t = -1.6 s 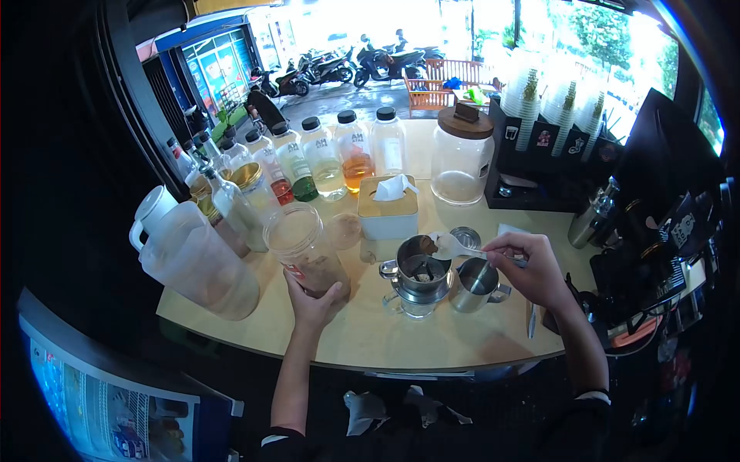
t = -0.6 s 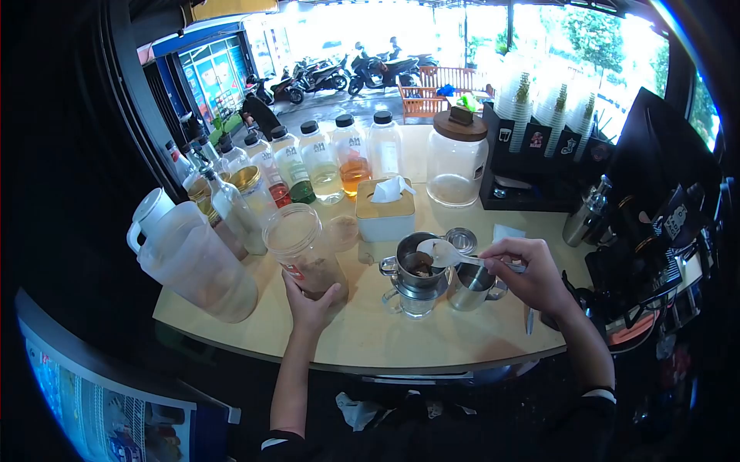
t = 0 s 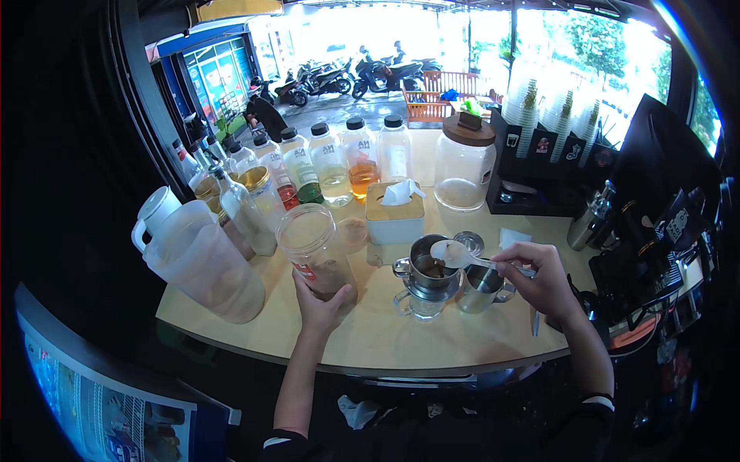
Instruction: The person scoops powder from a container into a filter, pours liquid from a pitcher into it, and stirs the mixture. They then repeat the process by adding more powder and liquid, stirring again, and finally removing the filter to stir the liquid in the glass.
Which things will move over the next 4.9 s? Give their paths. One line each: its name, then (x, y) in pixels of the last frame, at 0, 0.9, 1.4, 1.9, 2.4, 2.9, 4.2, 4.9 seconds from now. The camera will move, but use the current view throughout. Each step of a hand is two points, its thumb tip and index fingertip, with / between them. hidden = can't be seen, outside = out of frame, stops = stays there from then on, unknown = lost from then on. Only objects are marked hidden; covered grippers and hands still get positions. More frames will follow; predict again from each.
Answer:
white plastic spoon: (461, 256) (308, 228) hidden hidden hidden hidden hidden hidden
small steel pitcher: (480, 289) (480, 289) (480, 289) (480, 289) (488, 276) (493, 234) (475, 233) (475, 231)
left hand: (348, 286)/(305, 253) (344, 284)/(288, 257) (405, 287)/(367, 246) (422, 302)/(404, 245) (426, 301)/(409, 249) stops
right hand: (500, 265)/(495, 258) (319, 209)/(323, 198) (527, 249)/(530, 238) (515, 290)/(516, 286) (519, 260)/(515, 270) (516, 208)/(521, 215) (484, 211)/(506, 214) (485, 209)/(506, 213)

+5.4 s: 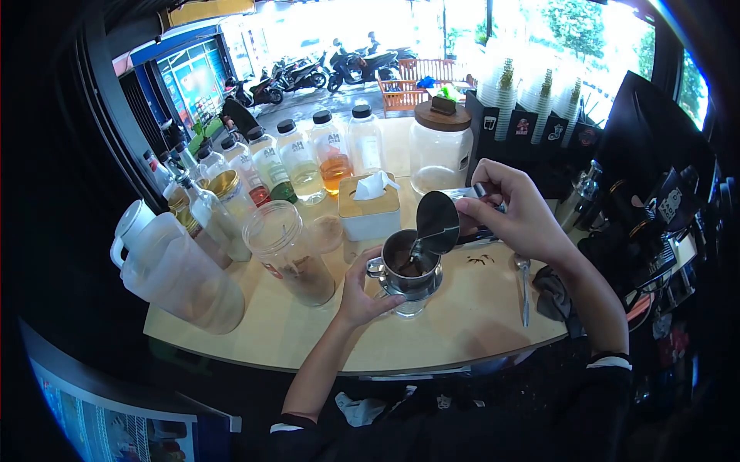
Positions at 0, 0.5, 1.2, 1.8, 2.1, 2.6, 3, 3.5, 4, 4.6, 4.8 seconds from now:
small steel pitcher: (451, 222) (456, 219) (446, 215) (469, 215) (461, 222) (441, 217) (466, 211) (472, 259) (459, 262) (449, 241) (449, 241)
long metal spoon: (524, 286) (524, 286) (524, 286) (524, 286) (524, 286) (524, 286) (524, 286) (524, 286) (524, 286) (535, 278) (551, 245)
right hand: (461, 198)/(484, 200) (467, 196)/(490, 197) (454, 195)/(477, 193) (473, 195)/(498, 194) (465, 199)/(490, 199) (446, 193)/(473, 192) (474, 180)/(491, 188) (484, 237)/(489, 243) (473, 253)/(476, 256) (528, 292)/(528, 288) (543, 252)/(544, 254)

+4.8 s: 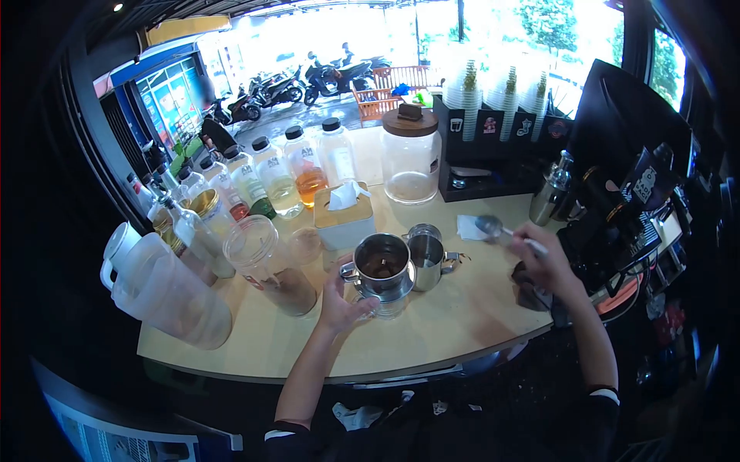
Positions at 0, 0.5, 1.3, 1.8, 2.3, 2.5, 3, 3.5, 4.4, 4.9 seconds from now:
long metal spoon: (511, 234) (311, 250) (319, 230) (337, 246) (338, 241) (337, 244) (331, 241) (330, 235) (324, 239) (327, 232)
right hand: (514, 244)/(516, 246) (408, 254)/(410, 247) (408, 276)/(403, 260) (414, 299)/(401, 278) (417, 294)/(404, 274) (417, 294)/(404, 275) (418, 288)/(405, 270) (416, 285)/(400, 266) (410, 288)/(402, 271) (412, 287)/(406, 271)

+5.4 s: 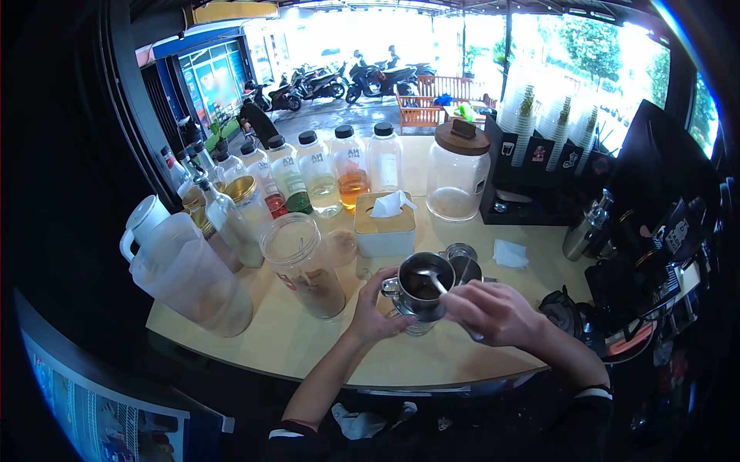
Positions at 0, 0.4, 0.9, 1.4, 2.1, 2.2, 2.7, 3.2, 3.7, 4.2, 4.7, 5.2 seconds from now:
steel drip coffee filter: (425, 286) (425, 287) (426, 287) (426, 285) (422, 285) (423, 282) (428, 269) (429, 264) (432, 262) (431, 263) (423, 264) (423, 263)
clear glass mug: (420, 328) (421, 326) (411, 314) (401, 317) (426, 326) stops
long metal spoon: (442, 289) (443, 295) (451, 271) (443, 276) (442, 295) (444, 293) (447, 296) (468, 290) (473, 267) (475, 254) (476, 246) (460, 275)
left hand: (416, 316)/(403, 267) (416, 316)/(403, 267) (417, 318)/(404, 266) (416, 316)/(400, 264) (388, 265)/(398, 282) (387, 264)/(396, 280) (389, 250)/(391, 266) (399, 248)/(395, 253) (403, 246)/(397, 253) (405, 247)/(397, 253) (395, 245)/(388, 256) (401, 253)/(392, 262)
right hand: (451, 318)/(446, 296) (459, 318)/(450, 297) (463, 300)/(455, 278) (457, 298)/(449, 282) (456, 316)/(451, 299) (461, 317)/(453, 299) (469, 315)/(460, 298) (475, 302)/(470, 288) (487, 258)/(475, 262) (484, 236)/(472, 249) (485, 246)/(475, 238) (469, 301)/(464, 278)

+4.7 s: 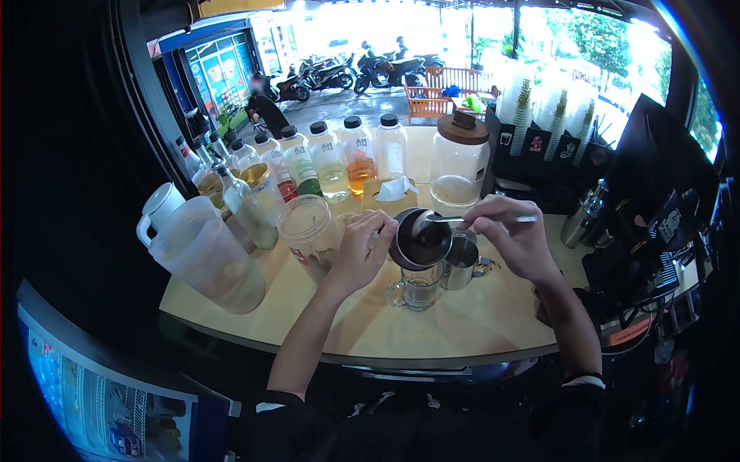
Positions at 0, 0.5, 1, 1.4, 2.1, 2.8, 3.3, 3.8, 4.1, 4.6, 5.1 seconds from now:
steel drip coffee filter: (421, 238) (421, 237) (424, 232) (423, 232) (430, 236) (426, 238) (426, 241) (421, 255) stops
long metal spoon: (465, 219) (453, 246) (450, 237) (461, 224) (480, 221) (472, 226) (472, 227) (467, 224) (462, 229) (456, 233) (449, 226)
left hand: (396, 220)/(390, 231) (402, 227)/(394, 236) (412, 239)/(405, 245) (416, 244)/(409, 249) (407, 240)/(403, 247) (398, 236)/(396, 247) (396, 237)/(394, 249) (391, 236)/(393, 251) (393, 236)/(394, 249) (394, 239)/(391, 241) (420, 244)/(411, 232)
right hand: (472, 219)/(464, 213) (461, 271)/(455, 248) (452, 247)/(455, 235) (448, 223)/(454, 217) (474, 204)/(468, 226) (477, 204)/(465, 228) (474, 208)/(463, 232) (480, 204)/(462, 222) (465, 214)/(451, 230) (456, 228)/(446, 235) (448, 228)/(441, 222)

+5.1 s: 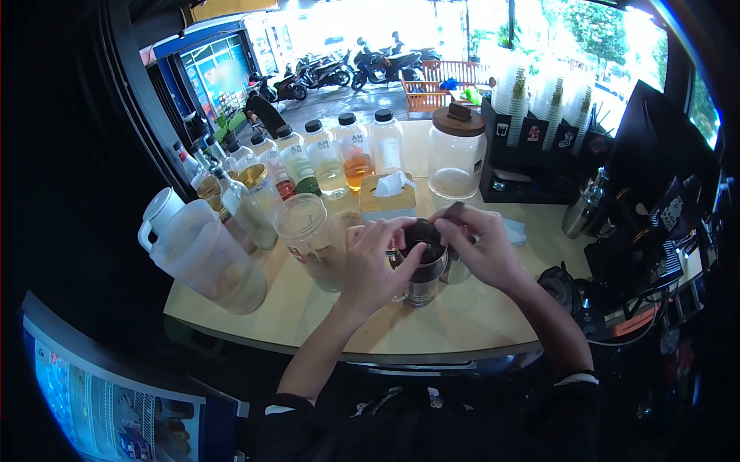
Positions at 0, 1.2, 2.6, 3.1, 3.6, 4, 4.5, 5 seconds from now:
small steel pitcher: (458, 270) (469, 251) (453, 215) (452, 218) (456, 217) (446, 215) (454, 211) (442, 210)
long metal spoon: (444, 219) (387, 212) (378, 231) (376, 230) (371, 231) (373, 235) (366, 234) (366, 242)
left hand: (415, 239)/(405, 227) (371, 198)/(380, 205) (367, 221)/(375, 226) (363, 219)/(373, 224) (358, 222)/(368, 225) (364, 227)/(368, 230) (356, 225)/(362, 229) (358, 237)/(362, 239)
right hand: (443, 221)/(436, 216) (494, 233)/(492, 242) (459, 194)/(474, 193) (458, 197)/(475, 197) (463, 197)/(481, 196) (453, 194)/(470, 193) (460, 189)/(479, 190) (450, 190)/(463, 189)

